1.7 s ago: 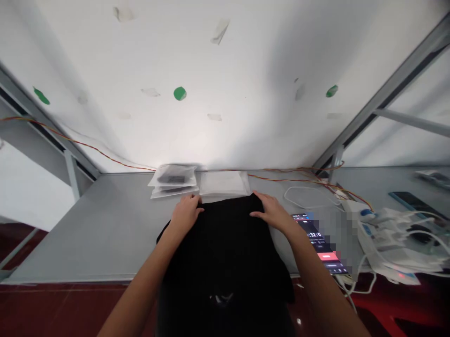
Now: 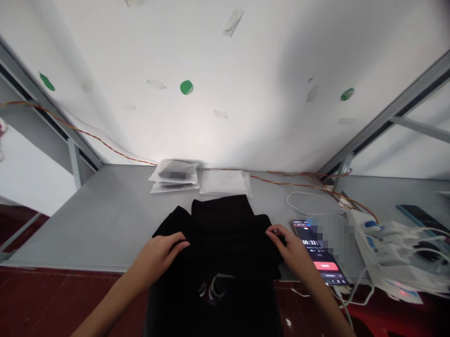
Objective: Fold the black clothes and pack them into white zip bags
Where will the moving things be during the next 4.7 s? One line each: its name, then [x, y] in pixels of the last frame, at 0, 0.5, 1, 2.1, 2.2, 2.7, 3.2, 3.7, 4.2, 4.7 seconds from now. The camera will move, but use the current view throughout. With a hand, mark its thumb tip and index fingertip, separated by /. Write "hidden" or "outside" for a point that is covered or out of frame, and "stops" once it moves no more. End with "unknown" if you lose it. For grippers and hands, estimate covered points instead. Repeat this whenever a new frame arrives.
black garment: [224, 251] [225, 246] [222, 245] [223, 245] [223, 245] [233, 245] [233, 245] [241, 242] [252, 245] [252, 244]
left hand: [189, 243]/[188, 250] [190, 226]/[189, 223] [188, 256]/[187, 252] [194, 229]/[185, 225] [193, 227]/[183, 223] [228, 248]/[228, 227] [200, 229]/[193, 224] [233, 236]/[236, 221] [246, 239]/[243, 219] [241, 241]/[247, 223]
right hand: [268, 231]/[267, 234] [255, 231]/[250, 222] [222, 241]/[216, 227] [205, 231]/[197, 218] [209, 226]/[203, 213] [252, 208]/[242, 194] [226, 247]/[214, 225] [248, 237]/[244, 219] [270, 234]/[270, 216] [261, 227]/[258, 210]

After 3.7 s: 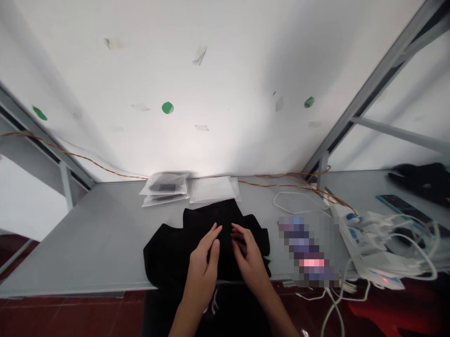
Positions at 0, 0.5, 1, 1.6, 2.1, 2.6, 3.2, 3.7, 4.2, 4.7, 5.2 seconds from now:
black garment: [226, 247] [240, 248] [240, 247] [233, 247] [235, 245] [233, 242] [244, 245] [270, 252] [237, 266] [239, 251] [250, 283]
frosted zip bag with printed logo: [212, 189] [212, 189] [212, 189] [212, 189] [212, 189] [212, 189] [214, 188] [217, 222] [216, 217] [212, 213] [233, 222]
left hand: [217, 241]/[221, 226] [234, 244]/[229, 224] [228, 246]/[233, 227] [212, 252]/[214, 231] unknown
right hand: [234, 241]/[230, 224] [257, 236]/[256, 219] [247, 231]/[244, 214] [241, 233]/[239, 216] [245, 243]/[241, 223] [247, 236]/[240, 216] [245, 241]/[240, 220] [278, 234]/[272, 203] [234, 254]/[230, 233] [245, 234]/[248, 222] [254, 263]/[243, 238]

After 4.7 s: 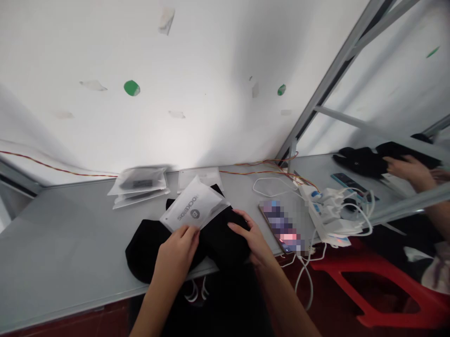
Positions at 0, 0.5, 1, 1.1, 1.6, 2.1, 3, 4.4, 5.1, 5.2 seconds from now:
black garment: [225, 242] [238, 270] [230, 252] [228, 251] [225, 248] [228, 230] [243, 224] [203, 235] stops
frosted zip bag with printed logo: [195, 208] [218, 214] [206, 211] [206, 212] [203, 213] [194, 214] [192, 213] [172, 208] stops
left hand: [195, 234]/[198, 234] [206, 234]/[205, 239] [204, 236]/[200, 243] [203, 238]/[199, 245] [198, 242]/[198, 245] [205, 240]/[206, 246] [200, 250]/[196, 224] [180, 256]/[170, 234] [164, 241]/[166, 236] [165, 233]/[166, 235]
right hand: [230, 224]/[231, 212] [240, 251]/[228, 228] [230, 226]/[226, 215] [230, 224]/[228, 213] [221, 247]/[227, 221] [221, 233]/[228, 214] [251, 214]/[249, 205] [235, 232]/[231, 226] [237, 216]/[234, 211] [236, 214]/[233, 209]

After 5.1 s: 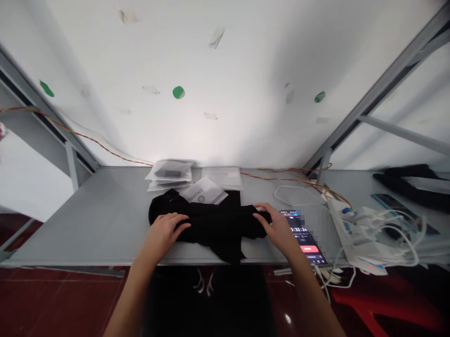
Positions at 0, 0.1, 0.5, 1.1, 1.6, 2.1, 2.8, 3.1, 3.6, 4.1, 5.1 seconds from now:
black garment: [219, 224] [219, 225] [216, 223] [208, 223] [209, 223] [213, 222] [226, 220] [225, 221] [228, 219] [238, 224] [236, 228]
left hand: [187, 224]/[188, 220] [189, 217]/[188, 220] [192, 213]/[188, 219] [174, 232]/[161, 232] [173, 226]/[159, 226] [181, 219]/[171, 219] [219, 242]/[225, 227] [176, 222]/[196, 210] [200, 211]/[210, 204] [243, 199]/[241, 194] [221, 215]/[217, 205]
right hand: [255, 215]/[253, 211] [255, 213]/[252, 209] [251, 205]/[250, 203] [207, 225]/[201, 209] [207, 226]/[202, 210] [207, 226]/[202, 209] [220, 219]/[217, 204] [215, 228]/[208, 218] [201, 243]/[213, 208] [253, 215]/[253, 212] [246, 219]/[249, 201]

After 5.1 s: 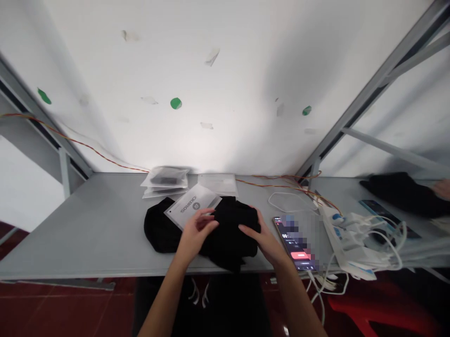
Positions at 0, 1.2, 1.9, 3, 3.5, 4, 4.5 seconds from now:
black garment: [232, 234] [229, 245] [234, 234] [227, 235] [230, 230] stops
frosted zip bag with printed logo: [193, 206] [203, 216] [204, 222] [204, 220] [223, 204] [217, 214] [205, 227]
left hand: [217, 221]/[213, 211] [206, 235]/[207, 239] [218, 241]/[219, 246] [214, 240]/[218, 242] [205, 232]/[205, 231] [214, 237]/[212, 254] [214, 239]/[208, 252]
right hand: [241, 225]/[244, 207] [234, 235]/[231, 221] [236, 226]/[239, 211] [225, 236]/[224, 232] [234, 227]/[233, 224] unknown

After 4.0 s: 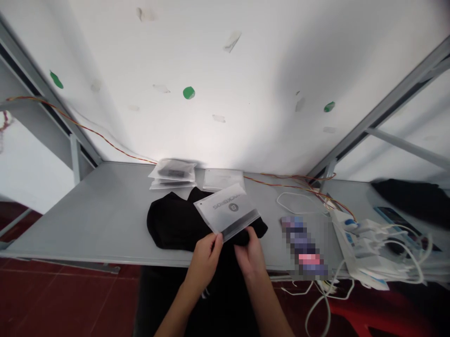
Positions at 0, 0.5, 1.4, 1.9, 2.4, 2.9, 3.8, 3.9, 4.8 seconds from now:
black garment: [236, 226] [235, 225] [228, 216] [222, 220] [219, 218] [221, 217] [222, 216] [222, 215] [223, 221]
frosted zip bag with printed logo: [228, 211] [215, 223] [225, 206] [221, 216] [218, 215] [220, 213] [223, 212] [223, 211] [223, 226]
left hand: [221, 234]/[218, 251] [221, 236]/[214, 248] [208, 226]/[208, 226] [201, 229]/[208, 216] [210, 233]/[214, 219] [210, 229]/[214, 222] [214, 224]/[223, 217] [212, 225]/[221, 215] [199, 219]/[200, 223]

